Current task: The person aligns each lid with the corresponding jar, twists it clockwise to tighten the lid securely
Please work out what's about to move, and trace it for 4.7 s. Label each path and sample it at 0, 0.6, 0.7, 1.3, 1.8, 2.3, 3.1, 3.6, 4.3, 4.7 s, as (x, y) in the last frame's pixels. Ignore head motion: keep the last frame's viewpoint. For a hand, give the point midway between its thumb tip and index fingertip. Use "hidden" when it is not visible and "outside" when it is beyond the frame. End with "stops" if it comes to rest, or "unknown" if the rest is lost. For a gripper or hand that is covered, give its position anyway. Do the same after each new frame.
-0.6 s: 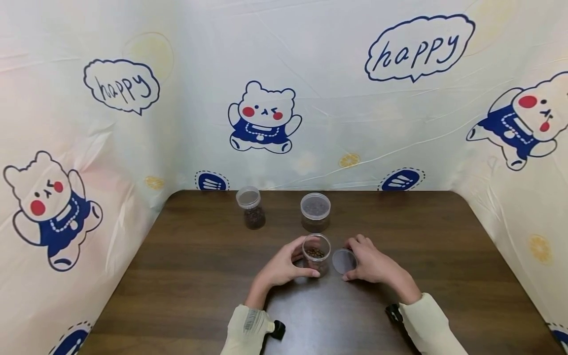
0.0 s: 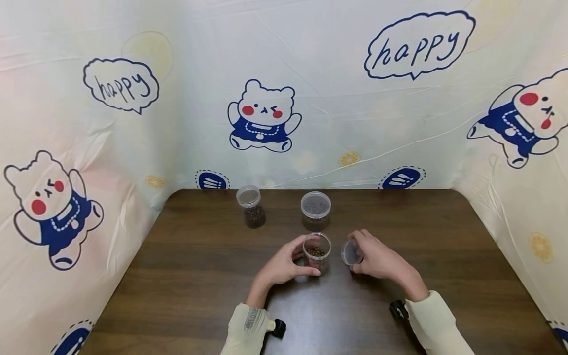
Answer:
translucent round plastic lid: (351, 253) (352, 256) (352, 255) (347, 245) (333, 238) (320, 243) stops
right hand: (342, 254) (341, 254) (340, 254) (333, 247) (320, 241) (306, 245) (304, 247) (304, 248) (308, 248) (309, 246)

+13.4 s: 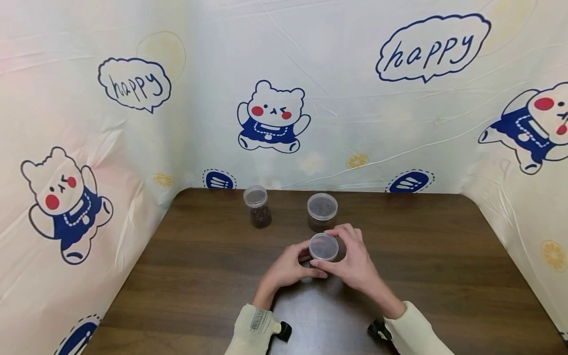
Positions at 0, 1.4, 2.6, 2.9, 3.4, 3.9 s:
clear plastic jar with brown beans: (323, 260) (323, 261) (358, 238) (375, 231) (387, 222) (390, 215)
translucent round plastic lid: (324, 246) (324, 248) (362, 224) (378, 218) (391, 208) (394, 201)
left hand: (320, 260) (313, 260) (348, 238) (362, 232) (375, 222) (380, 214)
right hand: (310, 249) (315, 256) (352, 234) (367, 227) (381, 216) (385, 209)

